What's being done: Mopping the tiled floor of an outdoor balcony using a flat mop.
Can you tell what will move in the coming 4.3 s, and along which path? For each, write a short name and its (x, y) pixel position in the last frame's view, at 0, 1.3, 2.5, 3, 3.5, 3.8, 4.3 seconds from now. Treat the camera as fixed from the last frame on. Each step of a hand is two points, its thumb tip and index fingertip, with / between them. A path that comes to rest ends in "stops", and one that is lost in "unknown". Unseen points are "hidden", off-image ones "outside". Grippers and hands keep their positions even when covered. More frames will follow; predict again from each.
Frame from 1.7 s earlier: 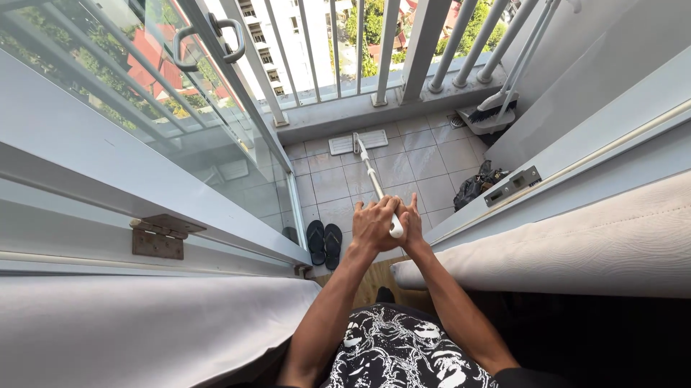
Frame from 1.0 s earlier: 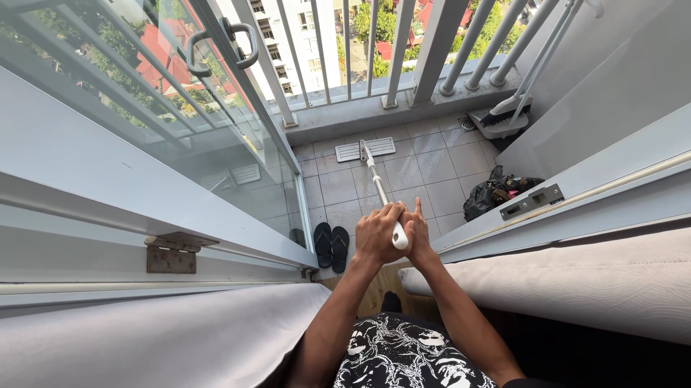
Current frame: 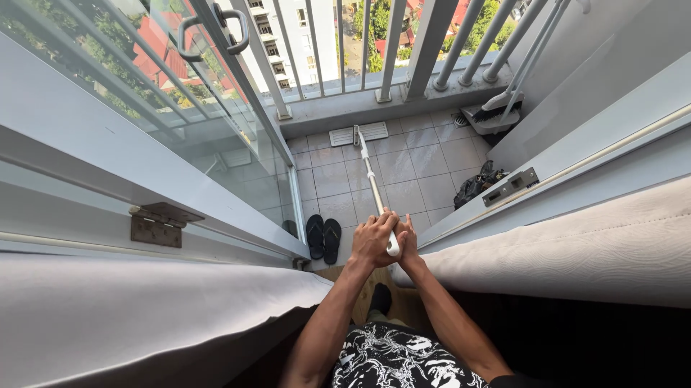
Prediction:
white flat mop: (370, 175) (359, 221) (384, 156) (371, 153) (377, 202) (383, 244) (393, 257)
left hand: (404, 237)/(395, 220) (388, 292)/(382, 268) (424, 222)/(421, 193) (363, 208)/(377, 184) (371, 242)/(385, 229) (390, 284)/(390, 268) (386, 290)/(394, 281)
right hand: (379, 229)/(383, 209) (364, 274)/(371, 257) (391, 214)/(398, 203) (377, 212)/(379, 204) (377, 272)/(373, 263) (371, 319)/(368, 315) (369, 314)/(368, 315)

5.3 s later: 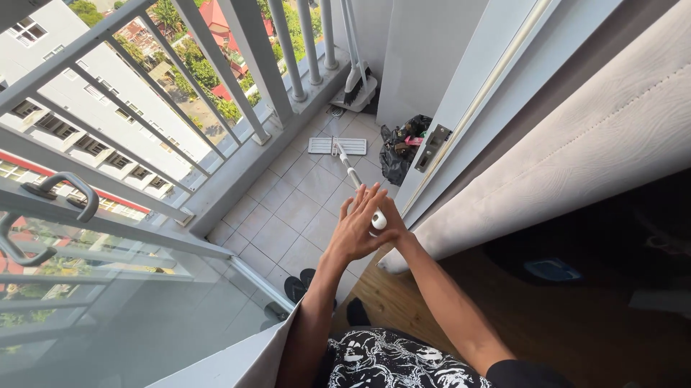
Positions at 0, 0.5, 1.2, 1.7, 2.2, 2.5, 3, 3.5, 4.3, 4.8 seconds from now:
white flat mop: (352, 172) (349, 172) (346, 163) (350, 177) (344, 171) (335, 164) (343, 169) (340, 169) (341, 172) (336, 168)
left hand: (396, 237)/(383, 192) (381, 217)/(373, 205) (384, 207)/(376, 193) (386, 225)/(374, 208) (376, 216)/(376, 201) (366, 191)/(364, 190) (377, 209)/(369, 197) (376, 210)/(364, 190) (374, 216)/(370, 201) (368, 203)/(359, 191)
right hand: (358, 212)/(359, 196) (359, 215)/(358, 208) (362, 208)/(366, 208) (365, 219)/(358, 208) (353, 222)/(351, 198) (370, 213)/(371, 182) (347, 204)/(341, 196) (337, 206)/(333, 200) (347, 210)/(340, 205) (335, 204)/(333, 200)

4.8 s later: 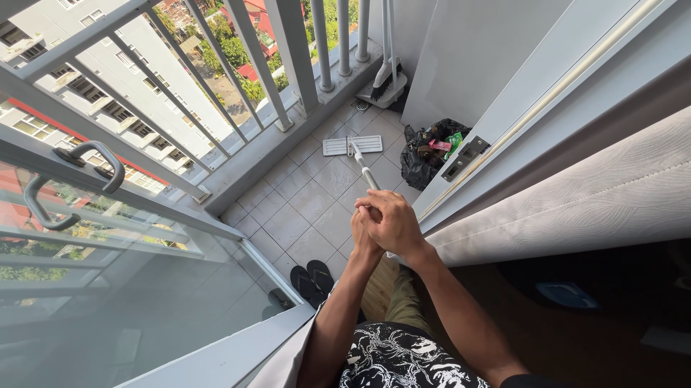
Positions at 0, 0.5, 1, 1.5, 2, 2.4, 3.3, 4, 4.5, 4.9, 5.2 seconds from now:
white flat mop: (365, 170) (361, 147) (362, 175) (356, 161) (354, 153) (360, 179) (354, 152) (366, 182) (370, 145) (374, 122) (375, 133)
left hand: (390, 209)/(383, 196) (384, 198)/(377, 190) (393, 216)/(386, 214) (380, 198)/(380, 187) (378, 200)/(367, 192) (396, 213)/(385, 201) (383, 201)/(374, 199) (399, 217)/(385, 215) (405, 183)/(405, 158) (395, 159)/(395, 147) (380, 169)/(386, 155)
right hand: (362, 209)/(359, 204) (362, 183)/(361, 181) (366, 211)/(361, 204) (365, 196)/(351, 184) (363, 188)/(353, 184) (361, 204)/(356, 197) (350, 187)/(348, 184) (359, 217)/(349, 209) (380, 159)/(372, 158) (395, 131)/(385, 124) (394, 163)/(387, 156)

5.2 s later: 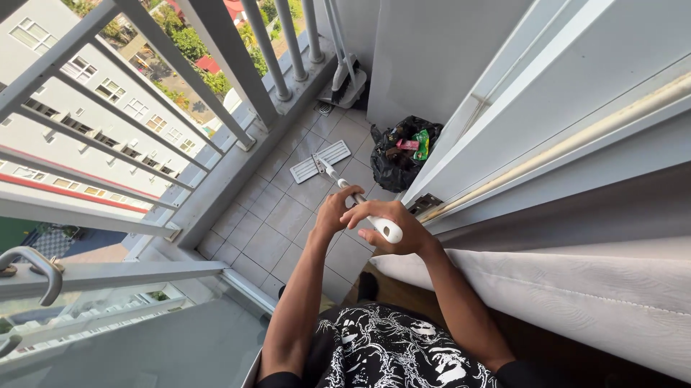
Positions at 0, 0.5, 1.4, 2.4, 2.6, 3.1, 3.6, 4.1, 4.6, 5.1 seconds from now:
white flat mop: (342, 183) (324, 186) (342, 223) (321, 161) (316, 157) (314, 148) (305, 150) (301, 142) (318, 171) (340, 188)
left hand: (357, 207)/(361, 190) (348, 217)/(354, 199) (372, 260)/(374, 247) (348, 209)/(352, 192) (348, 210)/(347, 188) (346, 206)/(342, 186) (330, 202)/(326, 192) (330, 202)/(327, 198) (365, 217)/(360, 206) (380, 236)/(375, 233)
right hand: (361, 234)/(354, 227) (367, 234)/(362, 228) (409, 319)/(378, 283) (332, 226)/(315, 215) (322, 222)/(307, 212) (318, 205)/(313, 192) (297, 203)/(291, 187) (300, 197)/(300, 180) (337, 223)/(329, 204) (357, 255)/(350, 236)

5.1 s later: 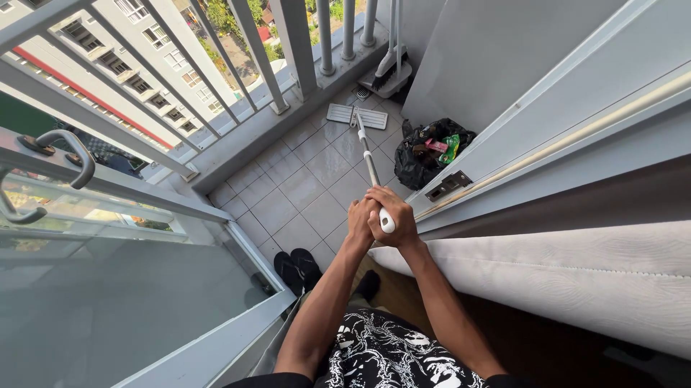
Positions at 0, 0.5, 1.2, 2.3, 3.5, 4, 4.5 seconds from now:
white flat mop: (367, 154) (352, 209) (339, 259) (335, 156) (342, 200) (335, 138) (334, 130)
left hand: (388, 210)/(383, 208) (379, 255)/(374, 247) (373, 305)/(364, 290) (366, 200)/(347, 175) (369, 240)/(352, 222) (364, 185)/(350, 168) (364, 179)/(353, 161)
right hand: (373, 212)/(370, 194) (365, 271)/(360, 252) (352, 341)/(344, 320) (343, 210)/(333, 200) (349, 270)/(340, 258) (344, 194)/(333, 183) (347, 181)/(337, 167)

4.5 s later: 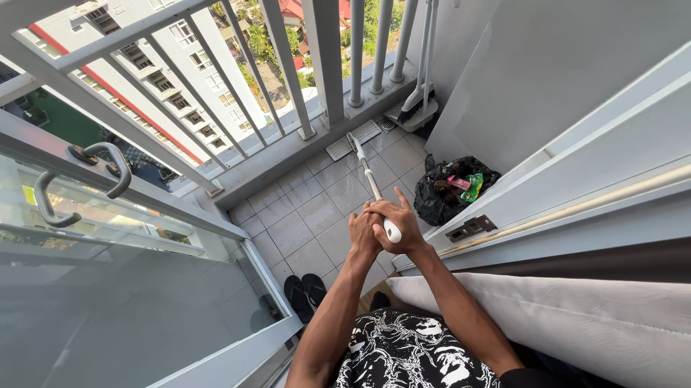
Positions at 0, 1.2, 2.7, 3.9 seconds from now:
white flat mop: (368, 172) (365, 284) (379, 236) (390, 213)
left hand: (392, 222)/(383, 202) (386, 344)/(380, 335) (388, 282)/(381, 275) (402, 256)/(394, 249)
right hand: (376, 227)/(367, 211) (362, 370)/(358, 344) (371, 303)/(377, 282) (389, 262)/(391, 247)

